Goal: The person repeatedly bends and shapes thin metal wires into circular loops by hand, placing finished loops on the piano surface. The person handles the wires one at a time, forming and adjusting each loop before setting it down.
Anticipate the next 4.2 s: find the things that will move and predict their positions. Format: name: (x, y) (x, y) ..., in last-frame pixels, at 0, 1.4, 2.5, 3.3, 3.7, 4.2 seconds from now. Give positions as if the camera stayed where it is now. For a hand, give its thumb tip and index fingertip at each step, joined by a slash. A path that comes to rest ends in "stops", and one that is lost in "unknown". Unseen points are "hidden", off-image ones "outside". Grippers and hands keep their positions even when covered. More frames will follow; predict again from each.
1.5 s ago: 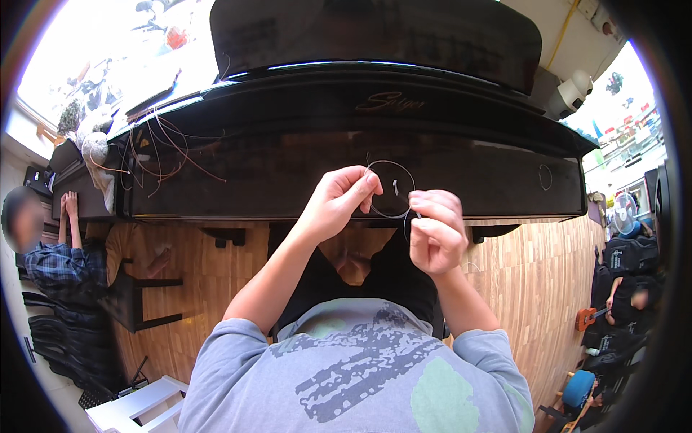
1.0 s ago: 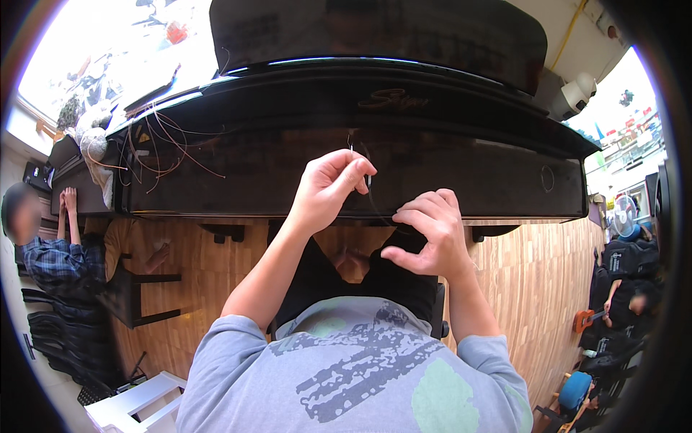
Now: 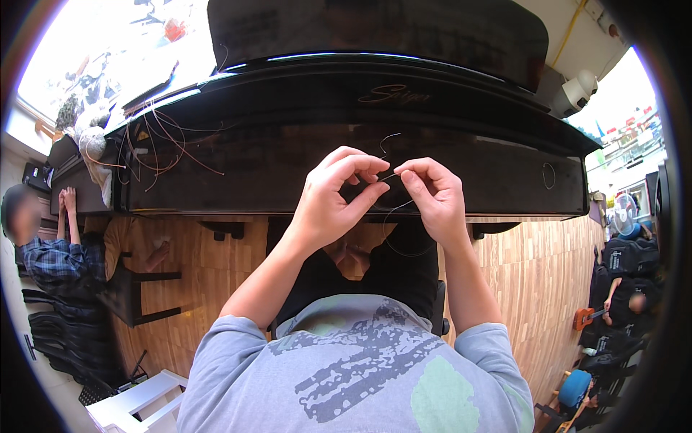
thin silver metal wire: (400, 204) (406, 210) (387, 191) (389, 192) (392, 192) (394, 196)
left hand: (382, 187)/(383, 170) (381, 215)/(395, 183) (365, 168)/(368, 154) (361, 165)/(367, 155) (368, 176)/(373, 167) (387, 215)/(401, 203)

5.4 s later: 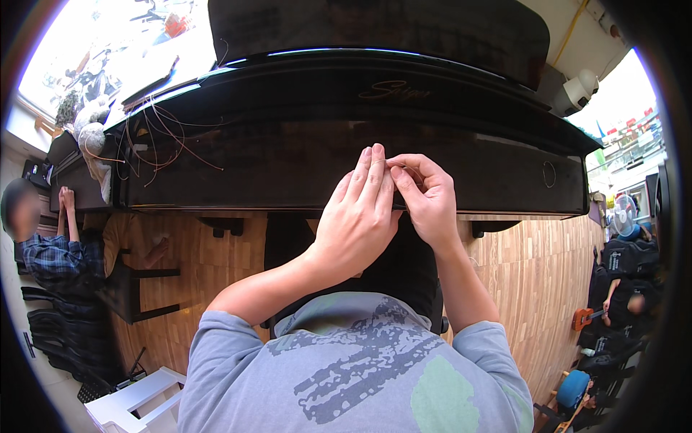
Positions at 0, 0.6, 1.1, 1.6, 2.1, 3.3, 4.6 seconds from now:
thin silver metal wire: (395, 182) (392, 190) (396, 203) (389, 187) (392, 193) (389, 200) (392, 195)
left hand: (391, 211)/(386, 166) (381, 205)/(383, 176) (383, 217)/(389, 194) (366, 173)/(371, 167) (376, 167)/(380, 163) (362, 158)/(364, 155) (354, 178)/(383, 151)
right hand: (396, 168)/(390, 161) (393, 181)/(386, 172) (391, 190)/(387, 189) (401, 178)/(396, 174) (404, 180)/(398, 171) (405, 181)/(400, 181) (415, 172)/(406, 175)

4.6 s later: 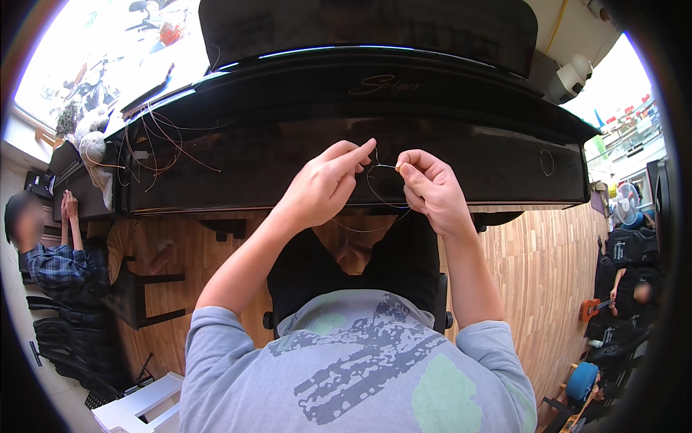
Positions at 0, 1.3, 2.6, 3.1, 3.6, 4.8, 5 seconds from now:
thin silver metal wire: (385, 187) (388, 176) (390, 180) (385, 174) (390, 199) (395, 217) (405, 214)
left hand: (347, 173)/(374, 145) (361, 165)/(367, 150) (380, 190)/(387, 176) (380, 190)/(386, 151) (387, 210)/(399, 177) (392, 208)/(398, 203) (382, 192)/(407, 205)
right hand: (406, 163)/(397, 167) (405, 164)/(405, 162) (400, 170)/(397, 165) (401, 165)/(391, 161) (398, 166)/(390, 165) (402, 178)/(398, 175) (424, 157)/(416, 153)

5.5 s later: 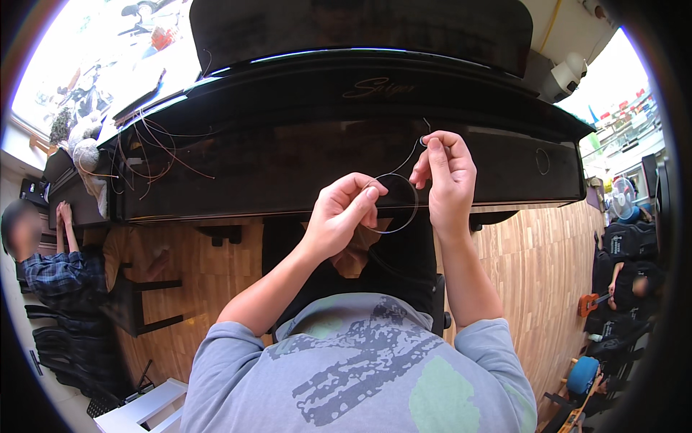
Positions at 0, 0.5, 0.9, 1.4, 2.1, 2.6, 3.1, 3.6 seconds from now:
thin silver metal wire: (391, 200) (383, 205) (384, 209) (358, 196) (358, 189) (365, 188) (374, 203) (381, 195)
left hand: (376, 192)/(383, 192) (374, 198)/(372, 176) (370, 212)/(372, 191) (347, 186)/(349, 181) (330, 171)/(356, 168) (343, 173)/(364, 175) (351, 185)/(377, 187) (352, 231)/(378, 193)
right hand: (435, 140)/(425, 141) (455, 137)/(445, 137) (466, 135)/(457, 135) (482, 156)/(474, 159) (396, 202)/(393, 166) (392, 199)/(402, 166) (394, 174)/(389, 175) (396, 161)/(388, 177)

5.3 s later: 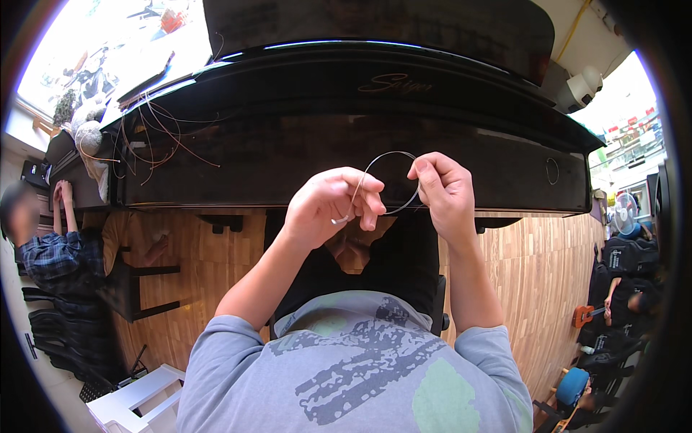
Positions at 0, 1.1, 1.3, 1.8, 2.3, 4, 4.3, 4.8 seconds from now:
thin silver metal wire: (388, 184) (386, 179) (385, 174) (389, 177) (387, 176) (401, 196) (397, 196) (393, 196)
left hand: (341, 185)/(375, 187) (363, 167)/(361, 159) (363, 175)/(345, 134) (372, 194)/(390, 185) (373, 195)/(387, 189) (371, 179)/(387, 164) (392, 197)/(397, 171) (380, 177)/(392, 163)
right hand: (419, 163)/(413, 179) (414, 176)/(406, 190) (417, 172)/(410, 188) (418, 166)/(411, 184) (419, 168)/(409, 185) (414, 175)/(419, 170) (415, 180)/(418, 173) (415, 183)/(414, 177)

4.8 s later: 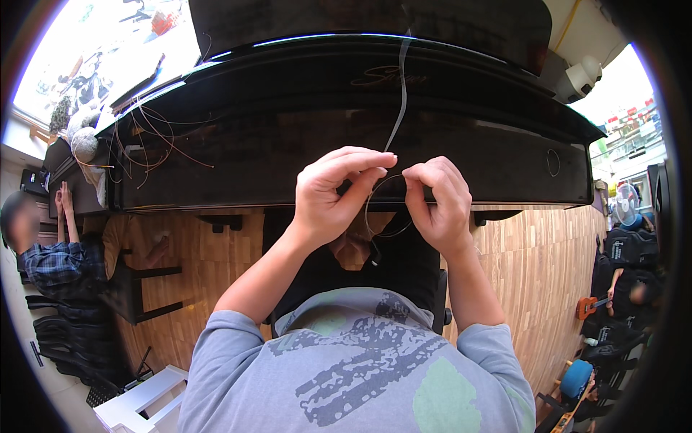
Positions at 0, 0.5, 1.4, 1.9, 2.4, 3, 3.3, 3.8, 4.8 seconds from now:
thin silver metal wire: (389, 193) (384, 186) (421, 174) (428, 161) (419, 156) (397, 201) (383, 190) (370, 185) (370, 178)
left hand: (375, 173)/(387, 158) (318, 160)/(320, 130) (302, 172)/(306, 160) (356, 200)/(359, 170) (363, 202)/(351, 150) (382, 183)/(388, 162) (372, 173)/(378, 159) (346, 156)/(356, 149) (354, 159)/(363, 153)
right hand: (412, 178)/(410, 172) (429, 167)/(424, 156) (456, 154)/(449, 150) (456, 155)/(448, 145) (454, 155)/(442, 144) (417, 188)/(402, 171) (420, 188)/(413, 152) (408, 204)/(397, 179) (397, 208)/(386, 185)

